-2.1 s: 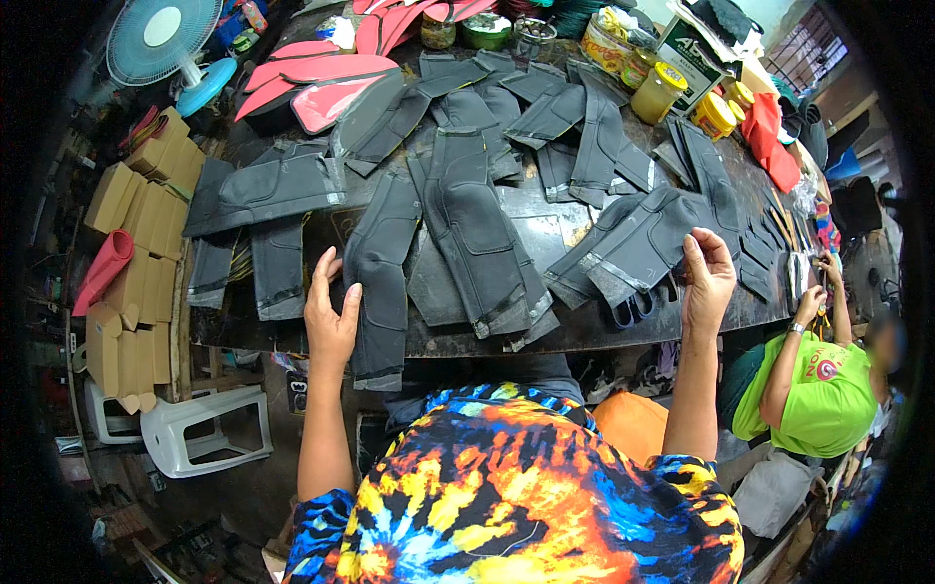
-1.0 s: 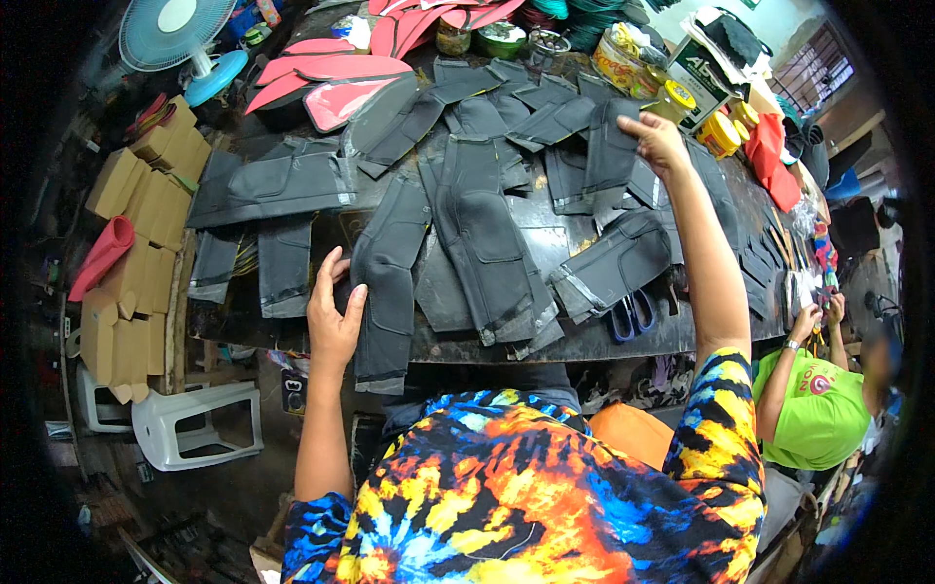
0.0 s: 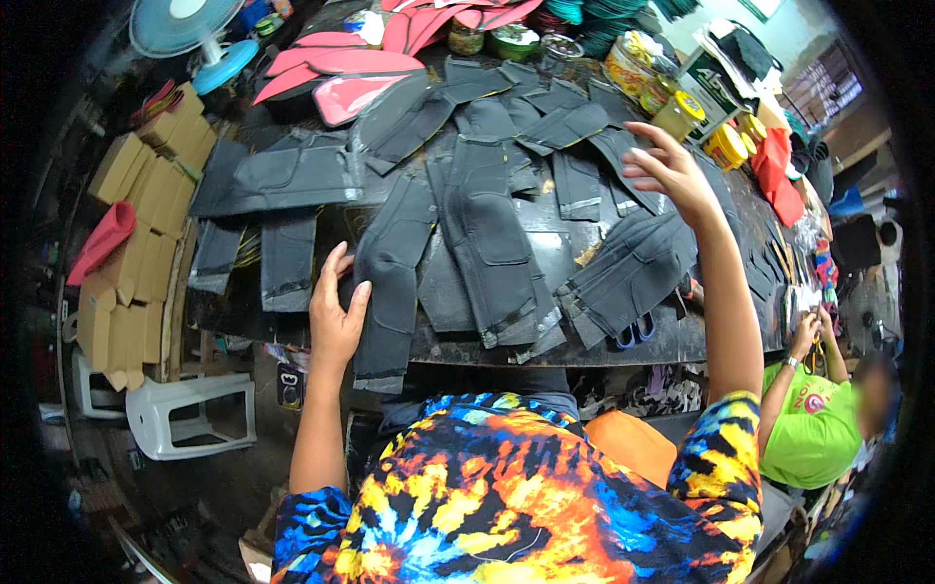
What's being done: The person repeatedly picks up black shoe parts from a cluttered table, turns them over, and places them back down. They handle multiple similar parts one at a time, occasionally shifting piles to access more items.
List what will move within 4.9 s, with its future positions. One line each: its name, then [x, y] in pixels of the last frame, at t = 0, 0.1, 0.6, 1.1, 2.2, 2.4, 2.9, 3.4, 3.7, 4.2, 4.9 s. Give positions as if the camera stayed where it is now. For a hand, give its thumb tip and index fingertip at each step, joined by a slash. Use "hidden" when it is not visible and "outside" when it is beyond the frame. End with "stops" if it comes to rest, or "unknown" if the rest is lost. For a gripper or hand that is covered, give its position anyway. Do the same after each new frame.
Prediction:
black stitched shoe panel: [565, 127] [565, 127] [615, 93] [504, 219] [494, 229] stops
black stitched shoe panel pair: [619, 164] [619, 164] [619, 164] [619, 164] [661, 94] [650, 139] [628, 140] [655, 123] [623, 113] [627, 115] [332, 302]
right hand: [635, 157]/[629, 133] [592, 142]/[589, 127] [647, 95]/[645, 90] [556, 276]/[547, 262] [638, 121]/[677, 97] [626, 131]/[670, 121] [604, 144]/[644, 118] [648, 106]/[672, 89] [637, 98]/[647, 75] [645, 88]/[645, 56] [551, 131]/[553, 118]

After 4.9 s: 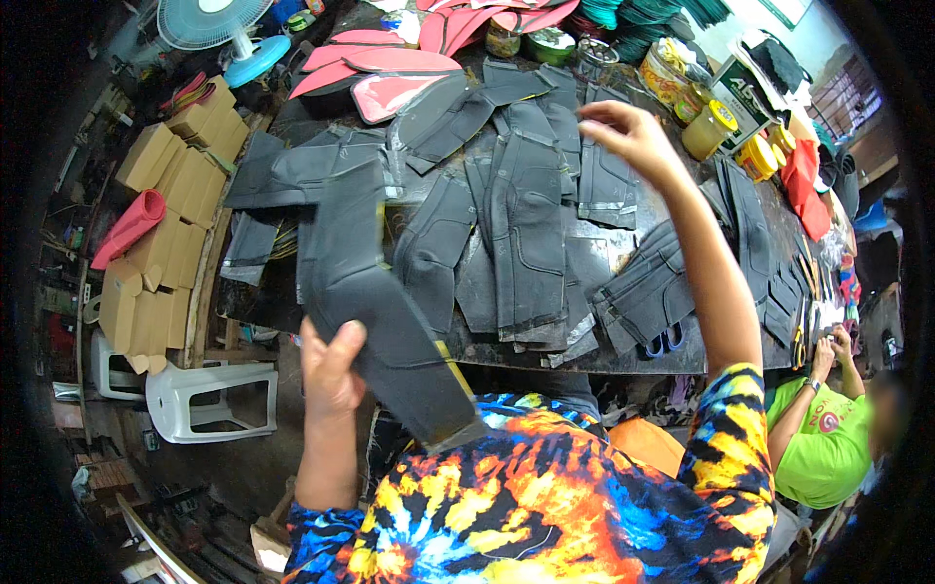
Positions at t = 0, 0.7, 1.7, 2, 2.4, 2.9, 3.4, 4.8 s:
black stitched shoe panel pair: [365, 299] [333, 319] [306, 311] [317, 301] [394, 282] [421, 269] [415, 241] [415, 241]
black stitched shoe panel: [609, 172] [613, 158] [584, 194] [566, 207] [539, 238] [542, 248] stops
black stitched shoe panel: [562, 117] [562, 117] [562, 117] [562, 117] [562, 117] [562, 117] [555, 105] [616, 83]
left hand: [355, 325]/[338, 282] [304, 342]/[291, 295] [327, 352]/[308, 314] [336, 344]/[320, 305] [404, 323]/[397, 282] [410, 296]/[386, 254] [446, 268]/[434, 212] [607, 76]/[609, 68]
right hand: [584, 136]/[586, 123] [612, 144]/[634, 158] [625, 189]/[611, 152] [605, 219]/[595, 174] [557, 252]/[578, 204] [608, 186]/[616, 167] [546, 123]/[571, 132] [643, 120]/[632, 113]

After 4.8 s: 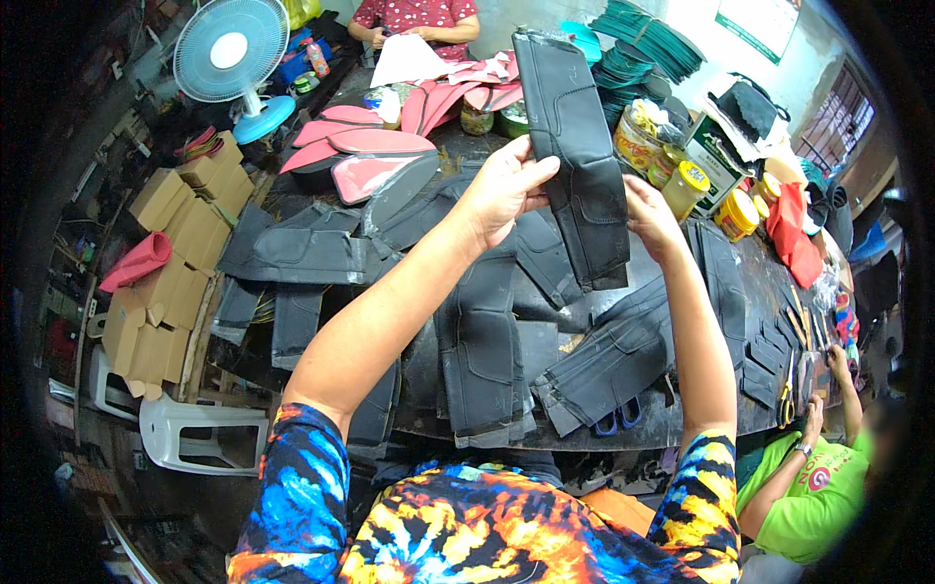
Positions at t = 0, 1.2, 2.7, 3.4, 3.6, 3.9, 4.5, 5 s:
black stitched shoe panel: [576, 161] [599, 327] [483, 332] stops
black stitched shoe panel: [545, 257] [722, 229] [612, 336] [583, 367] stops
black stitched shoe panel: [431, 212] [431, 212] [431, 212] [465, 191] [444, 174] [425, 148] [385, 189] [233, 247]
left hand: [558, 158]/[564, 148] [596, 271]/[611, 273] [574, 212]/[575, 184] [462, 193]/[451, 174] [454, 151]/[451, 137] [425, 138]/[429, 122] [380, 193]/[384, 164] [196, 228]/[194, 197]
right hand: [610, 193]/[602, 186] [745, 229]/[749, 204] [683, 312]/[707, 281] [658, 350]/[682, 314] [665, 348]/[691, 314] [666, 345]/[690, 311] [644, 362]/[659, 330] [640, 364]/[651, 334]

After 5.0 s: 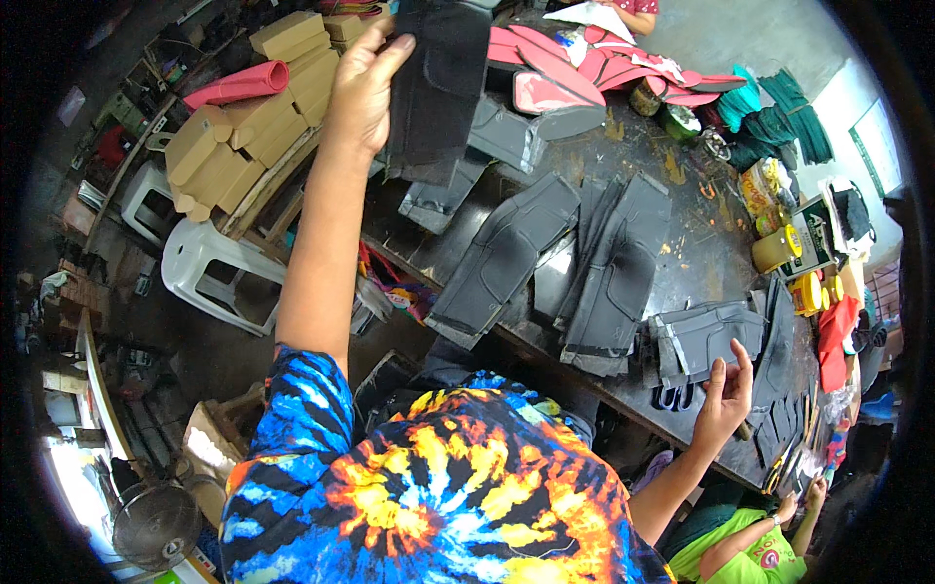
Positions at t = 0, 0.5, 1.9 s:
black stitched shoe panel: [621, 274] [621, 274] [658, 275]
black stitched shoe panel: [440, 80] [507, 257] [524, 247]
left hand: [414, 41]/[419, 16] [486, 239]/[497, 217] [523, 253]/[524, 209]
right hand: [718, 361]/[734, 341] [706, 349]/[720, 327] [676, 283]/[695, 257]

